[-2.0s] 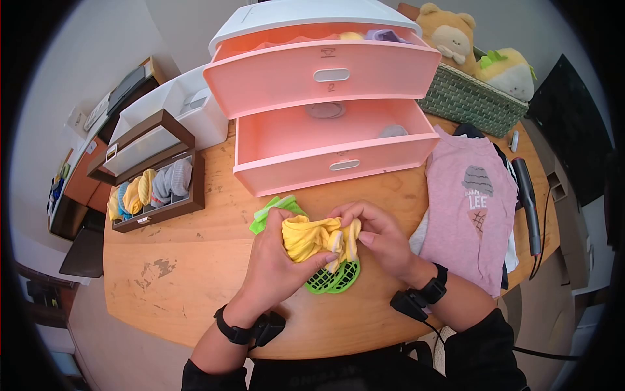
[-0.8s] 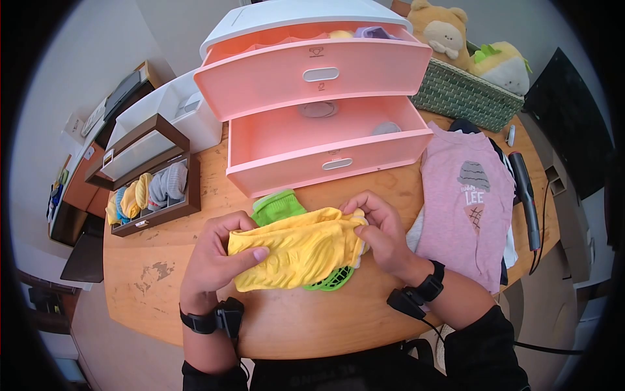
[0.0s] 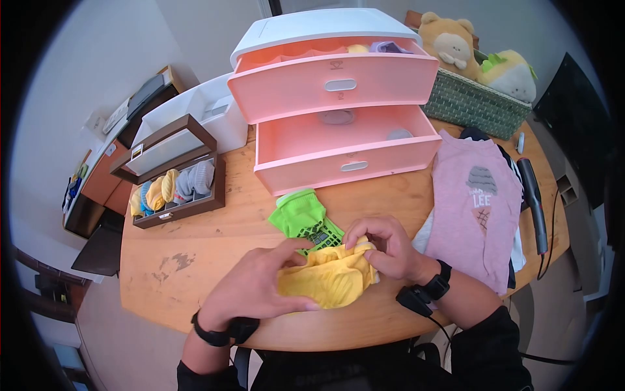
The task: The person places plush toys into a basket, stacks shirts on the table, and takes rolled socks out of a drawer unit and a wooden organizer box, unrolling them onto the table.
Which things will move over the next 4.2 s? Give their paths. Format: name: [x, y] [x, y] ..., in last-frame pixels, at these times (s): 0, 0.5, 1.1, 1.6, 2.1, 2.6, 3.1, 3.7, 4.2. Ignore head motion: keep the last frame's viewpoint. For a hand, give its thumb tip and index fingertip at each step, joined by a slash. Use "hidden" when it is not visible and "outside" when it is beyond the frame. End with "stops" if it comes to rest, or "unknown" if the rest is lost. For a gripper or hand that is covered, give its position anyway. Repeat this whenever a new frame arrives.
bright yellow socks: [327, 276] [295, 270] [254, 249] stops
gray socks with blue grips: [200, 177] [200, 177] [200, 177] [197, 173] [326, 231] [332, 233] [338, 240] [340, 240] [329, 232]
left hand: [318, 300]/[303, 276] [285, 258]/[285, 258] [206, 198]/[187, 194] [198, 178]/[184, 176] [305, 236]/[304, 216] [328, 251]/[315, 227] [333, 256]/[322, 254] [334, 243]/[323, 216] [321, 231]/[320, 213]
right hand: [369, 251]/[352, 246] [371, 244]/[353, 232] [369, 241]/[355, 237] [364, 240]/[353, 238] [352, 237]/[340, 209] [343, 243]/[340, 217] [355, 246]/[357, 230] [352, 237]/[339, 209] [358, 240]/[340, 210]

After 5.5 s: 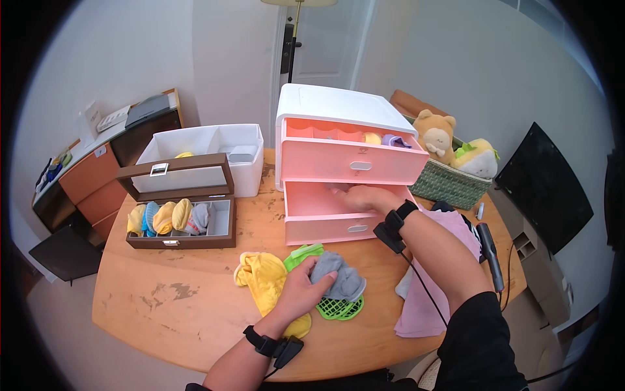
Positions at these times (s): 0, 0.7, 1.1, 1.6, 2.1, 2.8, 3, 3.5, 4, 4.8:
gray socks with blue lettering: [338, 189] [339, 198] [376, 254] [391, 287] stops
pale yellow rolled socks: [372, 139] [372, 139] [372, 139] [372, 139] [371, 137] [383, 130] [397, 109] [365, 184] [359, 167] [370, 226]
purple socks with orange grips: [394, 142] [394, 142] [394, 142] [394, 142] [400, 138] [410, 131] [413, 129] [384, 198] [375, 182] [376, 219]
pink drawer with dividers: [356, 164] [356, 164] [356, 164] [356, 164] [356, 164] [356, 164] [356, 164] [356, 162] [354, 150] [351, 147]
right hand: [330, 192]/[345, 197] [363, 182]/[356, 197] [421, 235]/[395, 243] [417, 152]/[409, 155] [371, 143]/[387, 142] [392, 128]/[396, 127] [406, 106]/[400, 109] [372, 176]/[356, 162] [367, 160]/[352, 150] [373, 218]/[358, 212]

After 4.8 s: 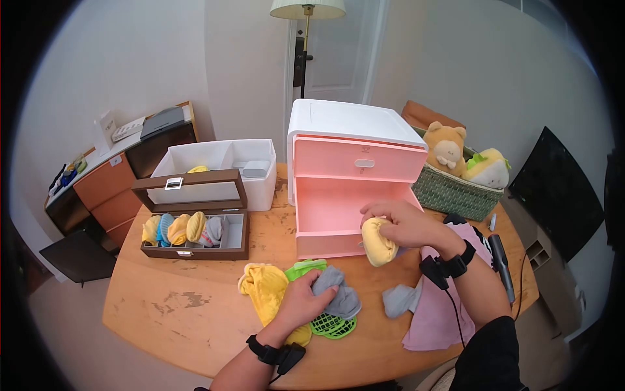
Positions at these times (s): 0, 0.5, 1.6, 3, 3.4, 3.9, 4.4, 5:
gray socks with blue grips: [337, 291] [336, 292] [299, 304] [252, 229] [267, 237] [299, 262] [284, 253] [269, 281]
gray socks with blue lettering: [399, 300] [399, 300] [399, 300] hidden hidden [406, 298] [383, 269] [344, 276]
pale yellow rolled socks: [378, 241] [362, 247] [368, 275] [320, 230] [295, 229] [267, 226] stops
purple socks with orange grips: [385, 234] [385, 258] [388, 285] [336, 250] [291, 266] [291, 254] [291, 243] [291, 243]
plain pink drawer: [359, 244] [354, 224] [352, 195] stops
left hand: [335, 288]/[330, 280] [336, 288]/[330, 278] [301, 301]/[294, 288] [228, 228]/[238, 213] [236, 233]/[248, 218] [277, 243]/[289, 240] [266, 240]/[272, 231] [272, 266]/[265, 250]
right hand: [381, 233]/[366, 227] [367, 235]/[349, 218] [372, 261]/[349, 253] [331, 227]/[327, 208] [292, 248]/[288, 229] [409, 306]/[399, 281] [381, 284]/[381, 263] [349, 288]/[344, 262]

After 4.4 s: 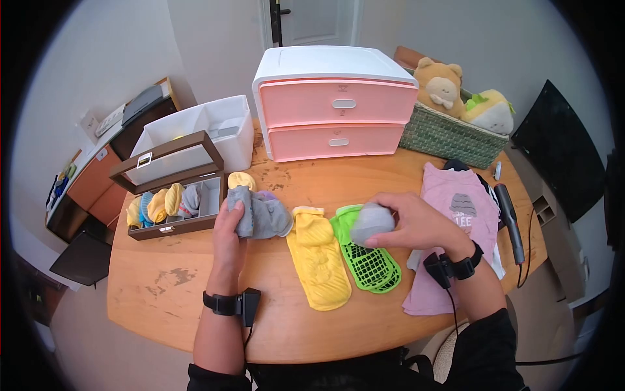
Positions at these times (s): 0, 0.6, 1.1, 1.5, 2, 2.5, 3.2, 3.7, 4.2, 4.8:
gray socks with blue grips: [260, 214] [246, 247] [243, 240] stops
gray socks with blue lettering: [372, 224] [329, 230] [334, 244] [334, 245] [335, 244] [335, 239] [324, 238] [330, 237] [328, 230] [336, 237]
left hand: [238, 202]/[245, 191] [248, 230]/[239, 213] [321, 270]/[321, 235] [324, 272]/[320, 241] [332, 261]/[320, 244] [323, 254]/[304, 253] [301, 247]/[310, 232] [301, 248]/[314, 234] [293, 232]/[298, 224] [338, 270]/[331, 231]
right hand: [370, 243]/[370, 217] [336, 248]/[328, 218] [335, 265]/[329, 234] [333, 265]/[333, 239] [338, 258]/[336, 240] [339, 251]/[338, 234] [336, 249]/[334, 222] [338, 242]/[343, 223] [349, 236]/[354, 227] [334, 259]/[330, 248]

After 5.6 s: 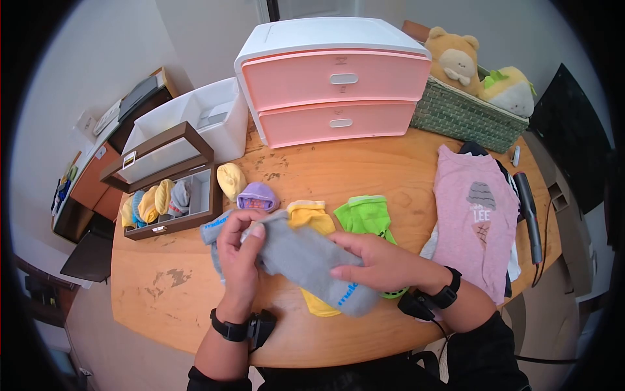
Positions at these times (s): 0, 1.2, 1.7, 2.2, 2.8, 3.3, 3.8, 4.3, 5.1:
bright yellow socks: [311, 223] [320, 208] [347, 191] stops
gray socks with blue lettering: [312, 262] [312, 269] [325, 250] [330, 247] stops
purple socks with orange grips: [258, 197] [258, 197] [260, 213] [259, 219] [316, 260] [318, 261] [304, 256] [330, 253] [315, 253]
green socks with black grips: [369, 223] [385, 228] [402, 226] stops
left hand: [258, 230]/[259, 222] [262, 229]/[262, 215] [260, 231]/[257, 221] [246, 218]/[244, 214] [304, 248]/[298, 242] [311, 264]/[311, 246] [294, 256]/[306, 233] [312, 262]/[317, 232] [293, 245]/[292, 228]
right hand: [332, 277]/[318, 247] [337, 293]/[323, 274] [341, 272]/[334, 251] [337, 263]/[334, 240] [327, 269]/[323, 247] [328, 265]/[332, 247] [322, 285]/[323, 264] [327, 260]/[329, 224] [333, 253]/[344, 236]

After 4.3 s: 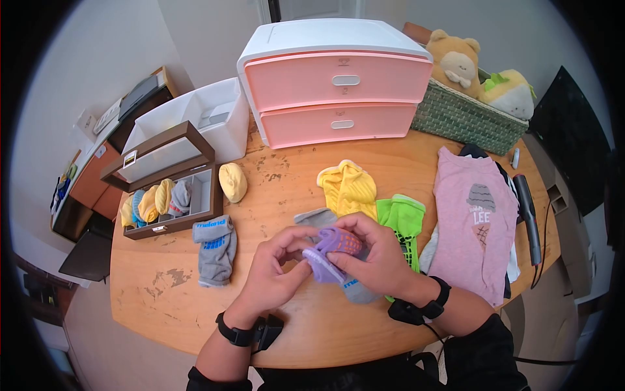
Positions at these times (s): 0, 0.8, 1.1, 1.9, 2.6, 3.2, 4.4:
gray socks with blue grips: [215, 251] [215, 251] [215, 251] [212, 252] [229, 255] [247, 272] [247, 272]
pale yellow rolled socks: [232, 182] [232, 182] [232, 182] [232, 182] [232, 182] [232, 182] [332, 236]
purple socks with orange grips: [332, 254] [317, 253] [309, 255] [312, 262] [310, 261] [311, 260] [321, 274]
left hand: [313, 263]/[319, 233] [295, 246]/[294, 229] [278, 238]/[279, 223] [196, 234]/[186, 209] [207, 221]/[209, 216] [241, 218]/[239, 194] [318, 250]/[321, 217]
right hand: [329, 260]/[330, 225] [335, 253]/[345, 237] [328, 260]/[337, 240] [336, 254]/[341, 244] [337, 255]/[341, 246] [335, 256]/[340, 247] [337, 237]/[335, 211]

